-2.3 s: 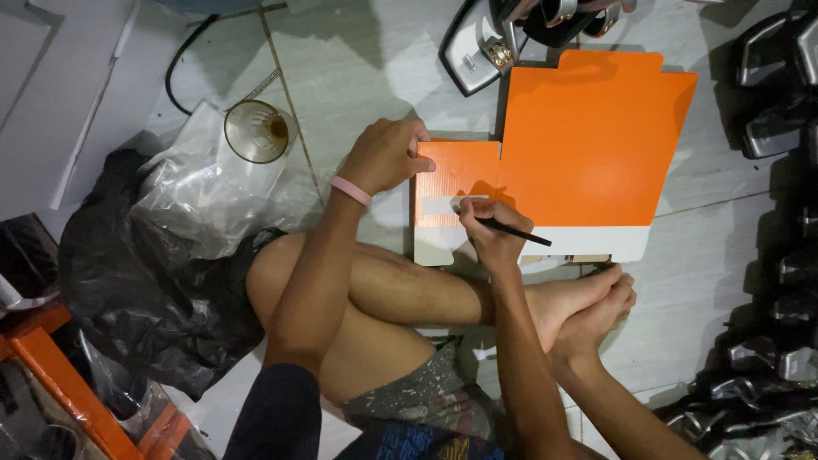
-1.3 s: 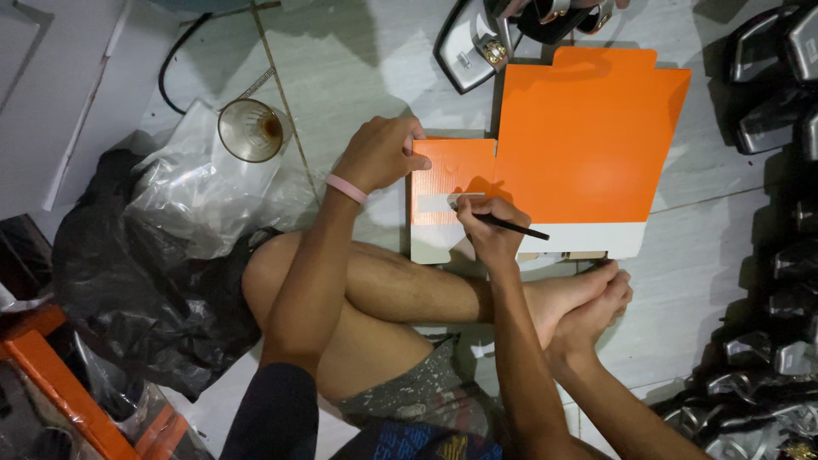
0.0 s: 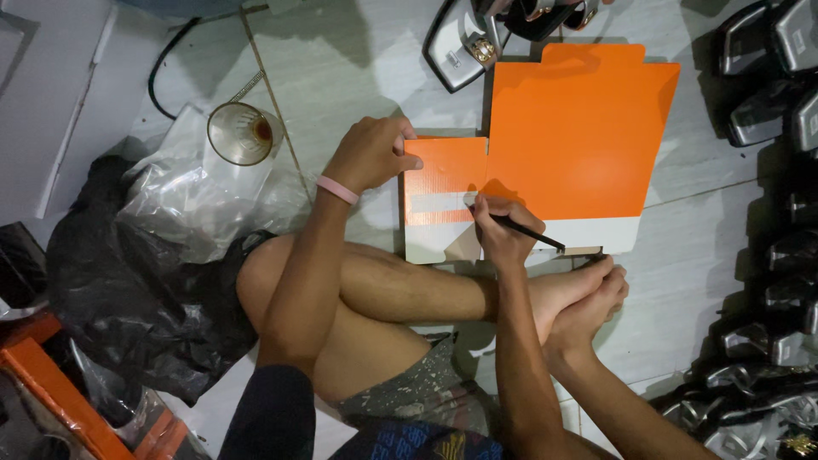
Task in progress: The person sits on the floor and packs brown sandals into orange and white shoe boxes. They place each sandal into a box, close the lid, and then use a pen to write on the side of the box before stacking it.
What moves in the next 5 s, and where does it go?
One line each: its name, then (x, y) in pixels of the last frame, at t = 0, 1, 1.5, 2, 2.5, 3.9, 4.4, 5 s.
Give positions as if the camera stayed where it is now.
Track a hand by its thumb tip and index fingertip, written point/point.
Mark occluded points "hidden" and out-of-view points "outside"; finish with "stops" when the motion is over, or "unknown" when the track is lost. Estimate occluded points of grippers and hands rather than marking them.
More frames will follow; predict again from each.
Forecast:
black pen: (519, 227) (519, 227) (595, 264) (546, 243) (502, 226) (500, 221) stops
flat orange and white shoe box: (550, 160) (550, 160) (575, 171) (609, 175) stops
left hand: (417, 167)/(408, 146) (416, 164)/(408, 143) (449, 173)/(455, 159) (474, 176)/(476, 123) (455, 153)/(447, 135) (434, 153)/(429, 147) stops
right hand: (479, 199)/(483, 209) (482, 197)/(486, 212) (555, 226)/(557, 245) (501, 216)/(506, 227) (460, 201)/(466, 205) stops

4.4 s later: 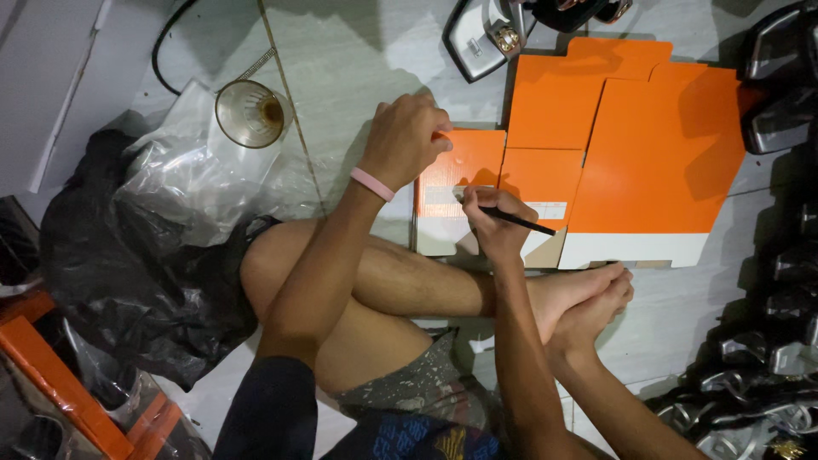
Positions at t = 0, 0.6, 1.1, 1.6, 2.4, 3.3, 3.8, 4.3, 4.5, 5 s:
black pen: (510, 217) (512, 216) (513, 214) (514, 214) (528, 225) (531, 222) (567, 244) (580, 249) (590, 251) (579, 252)
flat orange and white shoe box: (624, 175) (624, 175) (624, 175) (624, 175) (624, 175) (624, 175) (624, 175) (631, 181) (633, 179) (642, 172)
flat orange and white shoe box: (550, 123) (550, 123) (550, 123) (550, 123) (550, 123) (550, 123) (563, 131) (589, 132) (593, 130) (604, 118)
left hand: (446, 145)/(442, 136) (445, 146)/(439, 138) (446, 146)/(440, 137) (446, 146)/(440, 136) (443, 147)/(439, 135) (440, 148)/(439, 133) (454, 147)/(456, 128) (513, 196)/(511, 152) (490, 210)/(508, 158) (499, 192)/(507, 152)
right hand: (468, 190)/(474, 200) (470, 189)/(478, 202) (470, 190)/(478, 202) (471, 190)/(478, 201) (490, 193)/(495, 205) (493, 191)/(499, 209) (526, 210)/(530, 230) (540, 216)/(546, 234) (554, 216)/(558, 235) (545, 220)/(550, 239)

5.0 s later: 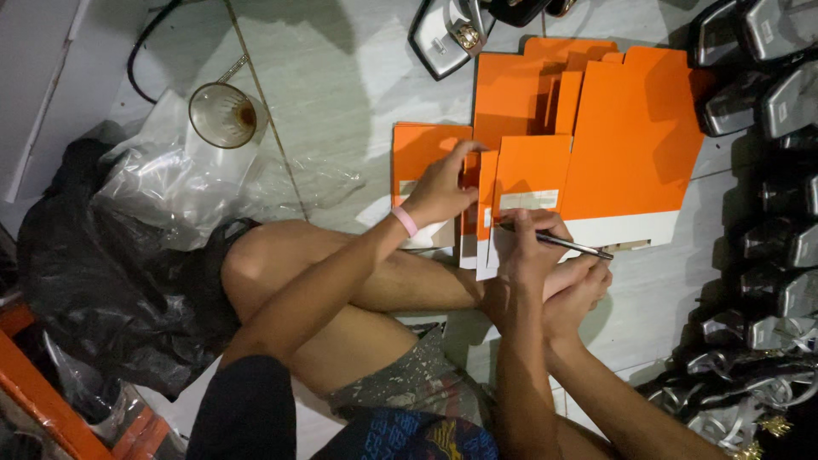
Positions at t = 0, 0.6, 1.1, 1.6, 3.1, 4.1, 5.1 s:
black pen: (556, 240) (572, 252) (543, 247) (501, 223) (510, 221) (500, 214) (499, 208)
flat orange and white shoe box: (606, 157) (594, 145) stops
flat orange and white shoe box: (567, 109) (545, 91) hidden hidden hidden hidden hidden
flat orange and white shoe box: (506, 109) (518, 90) (522, 109) stops
left hand: (476, 187)/(481, 148) (446, 155)/(445, 122) (459, 155)/(422, 105) (430, 142)/(420, 121) (436, 163)/(415, 138) (436, 136)/(432, 114) (438, 139)/(435, 118)
right hand: (521, 211)/(528, 230) (537, 223)/(537, 240) (497, 220)/(504, 236) (457, 195)/(467, 197) (466, 194)/(475, 208) (460, 186)/(467, 198) (454, 182)/(462, 193)

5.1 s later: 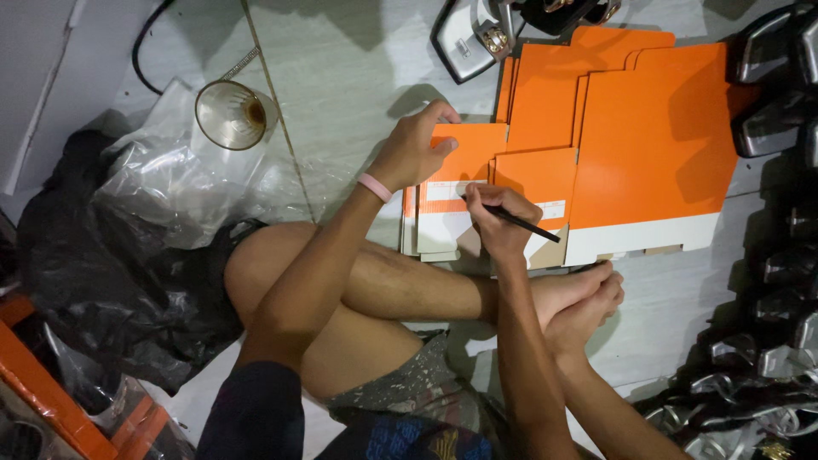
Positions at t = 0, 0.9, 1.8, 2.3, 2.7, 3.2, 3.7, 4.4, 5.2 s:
black pen: (513, 218) (516, 215) (516, 215) (517, 214) (518, 213) (533, 228) (527, 226) (529, 223) (572, 254)
flat orange and white shoe box: (542, 120) (542, 120) (542, 120) (542, 120) (542, 120) (542, 120) (542, 120) (542, 120) (576, 124)
left hand: (454, 142)/(452, 120) (454, 141)/(452, 119) (453, 141)/(451, 120) (454, 141)/(451, 119) (454, 142)/(451, 120) (454, 142)/(452, 120) (453, 142)/(450, 121) (452, 142)/(449, 121) (513, 194)/(519, 146)
right hand: (468, 189)/(475, 201) (471, 188)/(479, 202) (472, 187)/(480, 200) (474, 186)/(481, 199) (473, 187)/(480, 199) (494, 191)/(499, 202) (491, 190)/(495, 200) (493, 188)/(498, 201) (532, 215)/(534, 227)

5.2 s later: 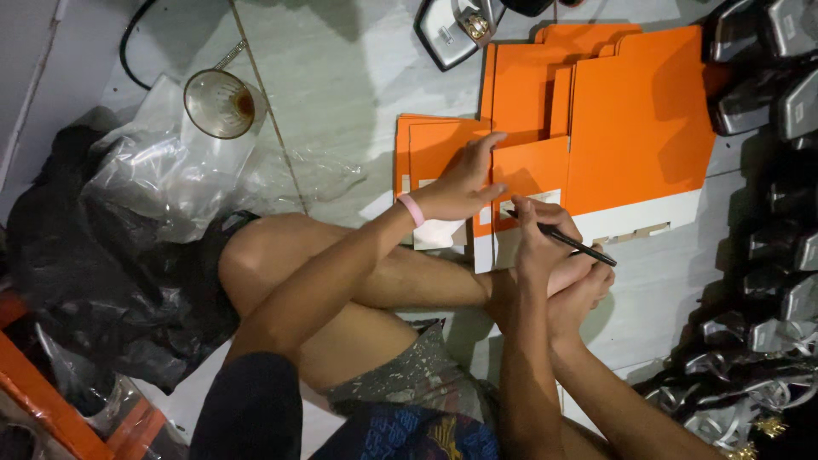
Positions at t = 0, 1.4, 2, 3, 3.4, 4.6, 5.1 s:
black pen: (562, 238) (528, 234) (511, 225) (490, 206) (491, 204) stops
left hand: (502, 181)/(506, 134) (454, 155)/(454, 113) (469, 157)/(461, 102) (461, 148)/(456, 107) stops
right hand: (521, 201)/(524, 213) (487, 206)/(489, 215) (470, 196)/(475, 204) (447, 182)/(454, 187) (450, 181)/(456, 183) (457, 178)/(464, 188) (456, 178)/(463, 185)

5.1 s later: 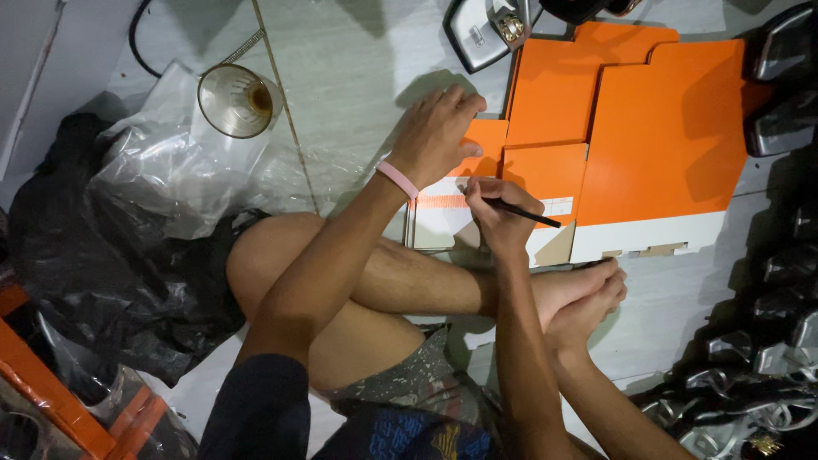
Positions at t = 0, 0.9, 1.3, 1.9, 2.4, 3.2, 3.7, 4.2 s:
black pen: (514, 210) (515, 210) (537, 217) (528, 220) (529, 218) (726, 225) (658, 232) hidden
flat orange and white shoe box: (630, 157) (630, 157) (630, 157) (630, 157) (630, 157) (629, 160) (571, 179) (643, 220)
flat orange and white shoe box: (547, 116) (547, 116) (547, 116) (547, 116) (547, 116) (547, 116) (519, 95) hidden
left hand: (477, 152)/(479, 109) (476, 152)/(479, 109) (477, 152)/(479, 108) (477, 152)/(477, 110) (476, 153)/(475, 111) (463, 151)/(456, 107) (447, 124)/(424, 88) (424, 216)/(428, 182)
right hand: (472, 183)/(479, 190) (472, 181)/(480, 190) (492, 182)/(497, 197) (489, 182)/(495, 194) (492, 183)/(497, 196) (751, 189)/(740, 186) (641, 202)/(664, 197) (694, 210)/(675, 204)

